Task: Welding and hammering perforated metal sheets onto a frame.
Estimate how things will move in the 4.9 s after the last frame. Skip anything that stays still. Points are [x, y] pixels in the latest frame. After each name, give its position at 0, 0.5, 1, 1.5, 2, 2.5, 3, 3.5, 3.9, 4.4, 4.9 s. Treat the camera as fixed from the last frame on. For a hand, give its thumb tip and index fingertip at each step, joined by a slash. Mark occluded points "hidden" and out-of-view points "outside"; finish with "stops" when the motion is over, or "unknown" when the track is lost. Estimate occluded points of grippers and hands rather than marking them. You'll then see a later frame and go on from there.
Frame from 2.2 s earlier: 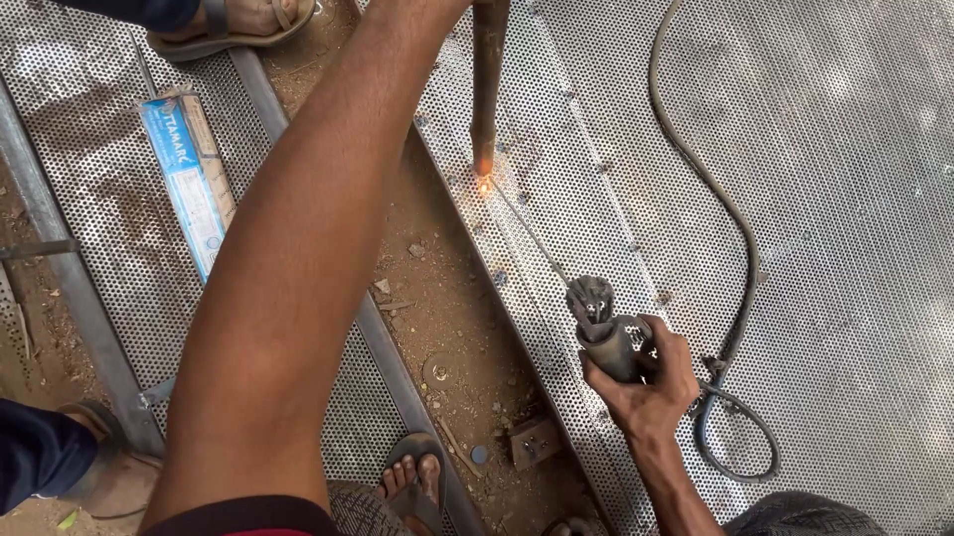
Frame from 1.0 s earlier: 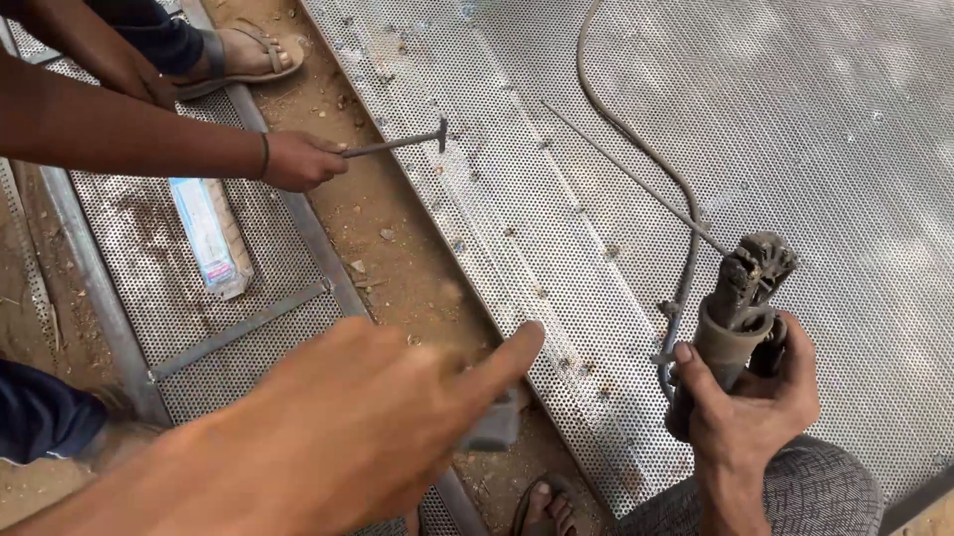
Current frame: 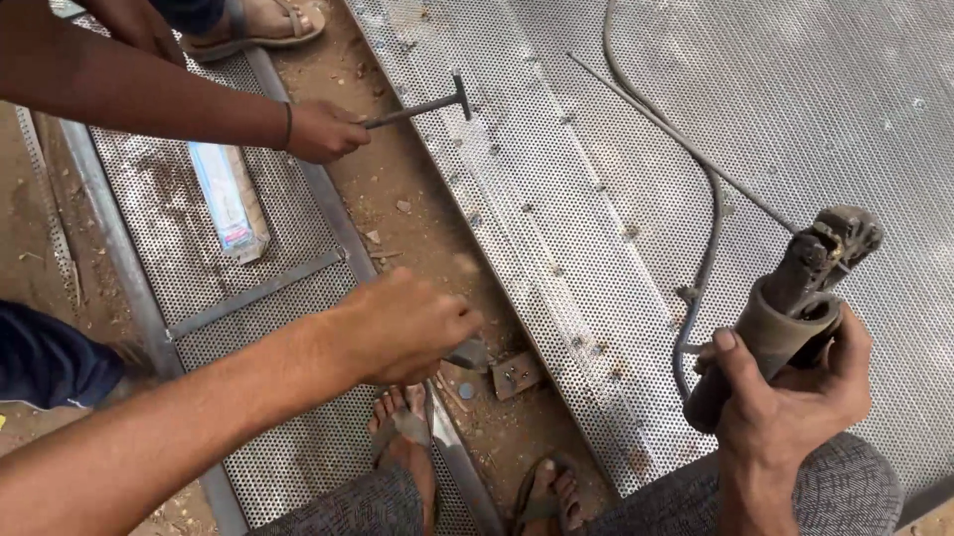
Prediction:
wooden-handled hammer: [462, 354] [501, 185] [522, 89] [526, 115] [516, 120] stops
welding electrode holder with rod: [783, 310] [709, 299] [684, 304] [584, 316] [592, 313] stops
left hand: [438, 353]/[445, 330] [484, 219]/[483, 191] [542, 56]/[536, 16] [570, 40]/outside [578, 38]/outside [578, 40]/[563, 2] [573, 42]/[552, 18] [575, 40]/[556, 16] [583, 42]/[557, 20] [572, 40]/[556, 20] [590, 38]/[567, 11]
right hand: [721, 332]/[810, 297] [669, 314]/[740, 285] [651, 324]/[721, 292] [573, 333]/[618, 289] [580, 332]/[631, 290] [581, 330]/[628, 290] [578, 332]/[621, 290] [581, 332]/[628, 290] stops

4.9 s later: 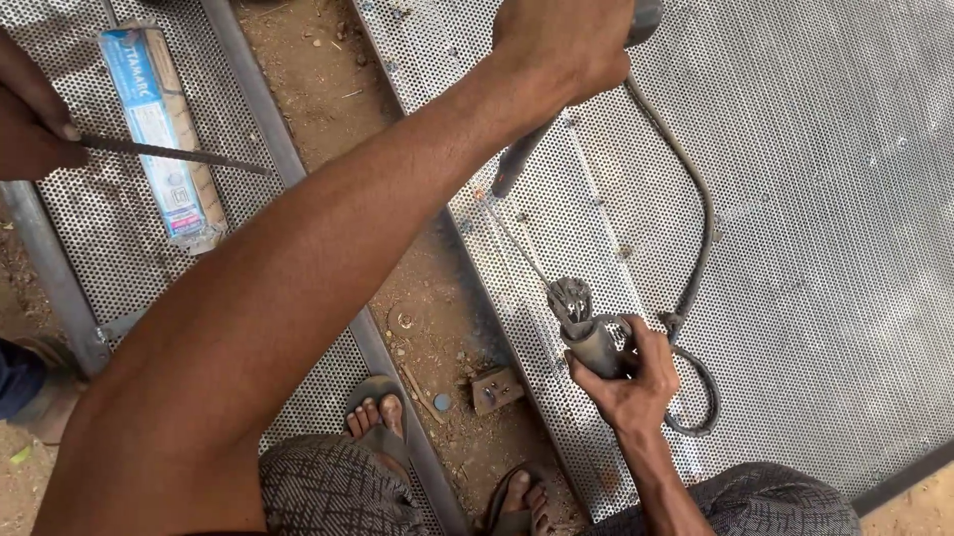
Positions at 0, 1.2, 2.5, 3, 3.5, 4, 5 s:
wooden-handled hammer: [532, 138] [533, 144] [796, 162] [703, 163] [642, 133] stops
welding electrode holder with rod: [589, 335] [586, 340] outside [638, 477] [628, 414] [602, 398] [603, 395]
left hand: [613, 58]/[592, 27] [618, 57]/[602, 24] [742, 167]/[742, 150] [653, 174]/[679, 128] [595, 138]/[601, 107] [604, 145]/[609, 105] [613, 142]/[610, 110]
right hand: [575, 355]/[625, 316] [571, 357]/[619, 321] outside [643, 509]/[691, 439] [620, 434]/[666, 378] [595, 417]/[642, 370] [590, 414]/[638, 368]

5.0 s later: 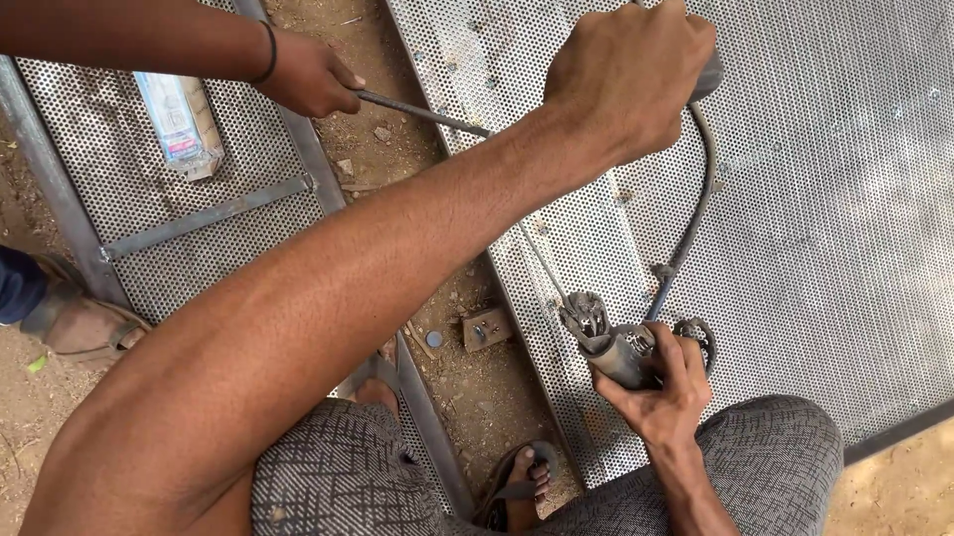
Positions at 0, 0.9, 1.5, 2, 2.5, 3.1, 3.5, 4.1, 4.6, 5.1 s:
wooden-handled hammer: [705, 77] [705, 83] [706, 84] [707, 84] [701, 80] [702, 78] [702, 77] [710, 69] [696, 51] [627, 141]
welding electrode holder with rod: [610, 348] [608, 346] [607, 348] [607, 348] [613, 349] [612, 352] [610, 349] [625, 355] [615, 372] [798, 497]
left hand: [665, 83]/[670, 44] [661, 89]/[666, 54] [661, 91]/[670, 55] [657, 87]/[664, 55] [651, 88]/[661, 55] [655, 84]/[661, 58] [653, 80]/[660, 56] [660, 84]/[654, 62] [649, 72]/[646, 56] [688, 57]/[654, 72]
right hand: [594, 365]/[649, 325] [592, 365]/[645, 324] [594, 365]/[645, 324] [592, 367]/[644, 325] [594, 366]/[648, 326] [591, 368]/[644, 327] [595, 366]/[648, 325] [598, 363]/[655, 326] [615, 385]/[662, 339] [740, 496]/[823, 459]

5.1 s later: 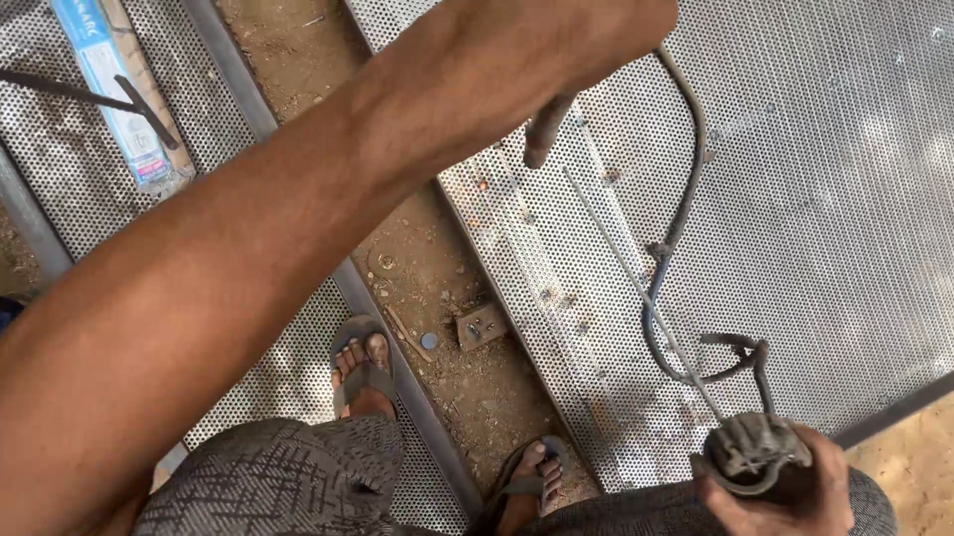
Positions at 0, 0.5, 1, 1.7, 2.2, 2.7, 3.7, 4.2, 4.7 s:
wooden-handled hammer: [552, 116] [605, 114] [604, 150] [588, 125] [595, 112] [599, 106] [606, 113] stops
welding electrode holder with rod: [757, 459] [784, 462] [774, 440] [704, 454] [569, 367] [562, 359] [560, 355] stops
left hand: [599, 23]/[568, 42] [589, 144]/[584, 73] [572, 179]/[576, 112] [563, 148]/[558, 77] [556, 129]/[554, 71] [567, 128]/[563, 59] [569, 134]/[568, 62] [569, 124]/[569, 49] [575, 123]/[574, 52]
right hand: [702, 462]/[781, 420] [726, 477]/[789, 428] [732, 458]/[813, 413] [674, 464]/[734, 416] [560, 388]/[612, 338] [550, 382]/[606, 332] [545, 377]/[598, 328] stops

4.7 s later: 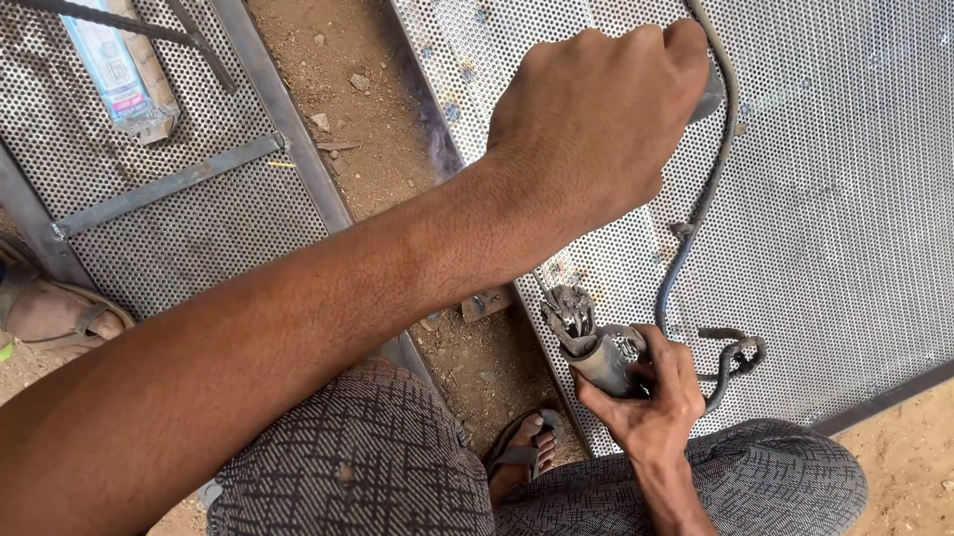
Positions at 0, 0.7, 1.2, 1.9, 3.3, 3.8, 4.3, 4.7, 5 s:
wooden-handled hammer: [707, 95] [701, 92] [617, 65] [600, 85] [286, 271] [266, 412] [309, 420] [254, 468] [196, 455]
welding electrode holder with rod: [592, 350] [639, 390] [735, 408] [852, 406] [882, 420] [864, 437] outside [823, 442] [875, 413]
left hand: [661, 108]/[677, 22] [654, 110]/[673, 29] [605, 78]/[622, 9] [610, 81]/[601, 25] [274, 262]/[222, 196] [369, 138]/[372, 132] [399, 206]/[383, 209] [276, 264]/[275, 255] [157, 477]/[52, 471]
right hand: [578, 370]/[637, 324] [628, 400]/[689, 354] [702, 420]/[782, 375] [802, 407]/[887, 395] [816, 416]/[892, 411] [848, 447]/[887, 440] outside [781, 461]/[847, 439] [812, 415]/[895, 385]

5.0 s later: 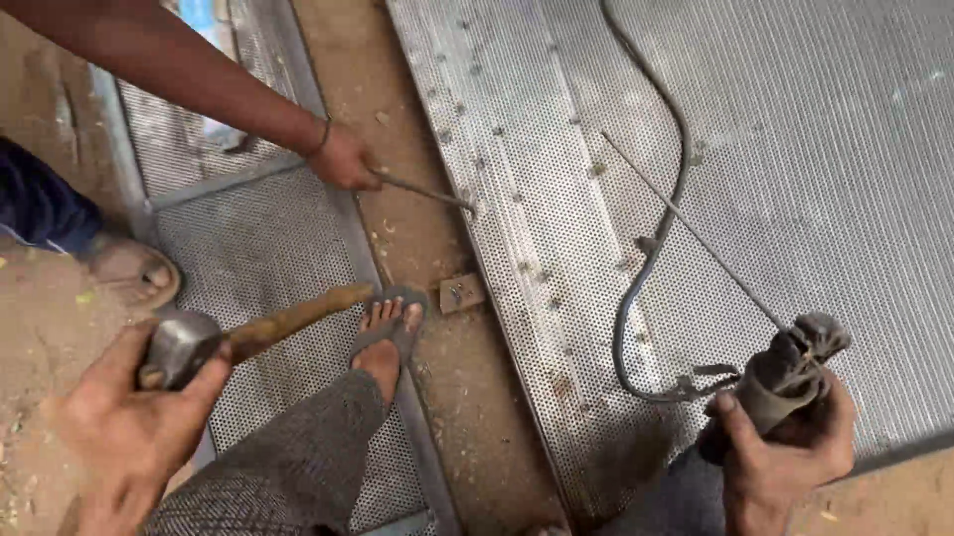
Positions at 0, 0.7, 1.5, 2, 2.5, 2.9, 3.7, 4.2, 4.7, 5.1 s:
wooden-handled hammer: [238, 337] [477, 283] [517, 346] [504, 352] [509, 346] [510, 344] [494, 332] stops
welding electrode holder with rod: [775, 387] [774, 401] [690, 341] [619, 359] [604, 358] [599, 358] [607, 357] [597, 355] stops
left hand: [213, 342]/[160, 318] [475, 276]/[470, 246] [556, 413]/[545, 365] [551, 404]/[528, 398] [548, 406]/[536, 383] [545, 398]/[535, 381] [515, 410]/[499, 350] [531, 407]/[503, 352] stops
right hand: [720, 386]/[796, 366] [726, 404]/[797, 389] [657, 356]/[727, 314] [606, 370]/[654, 324] [592, 374]/[636, 329] [585, 374]/[629, 328] [590, 374]/[639, 330] [586, 375]/[633, 327] stops

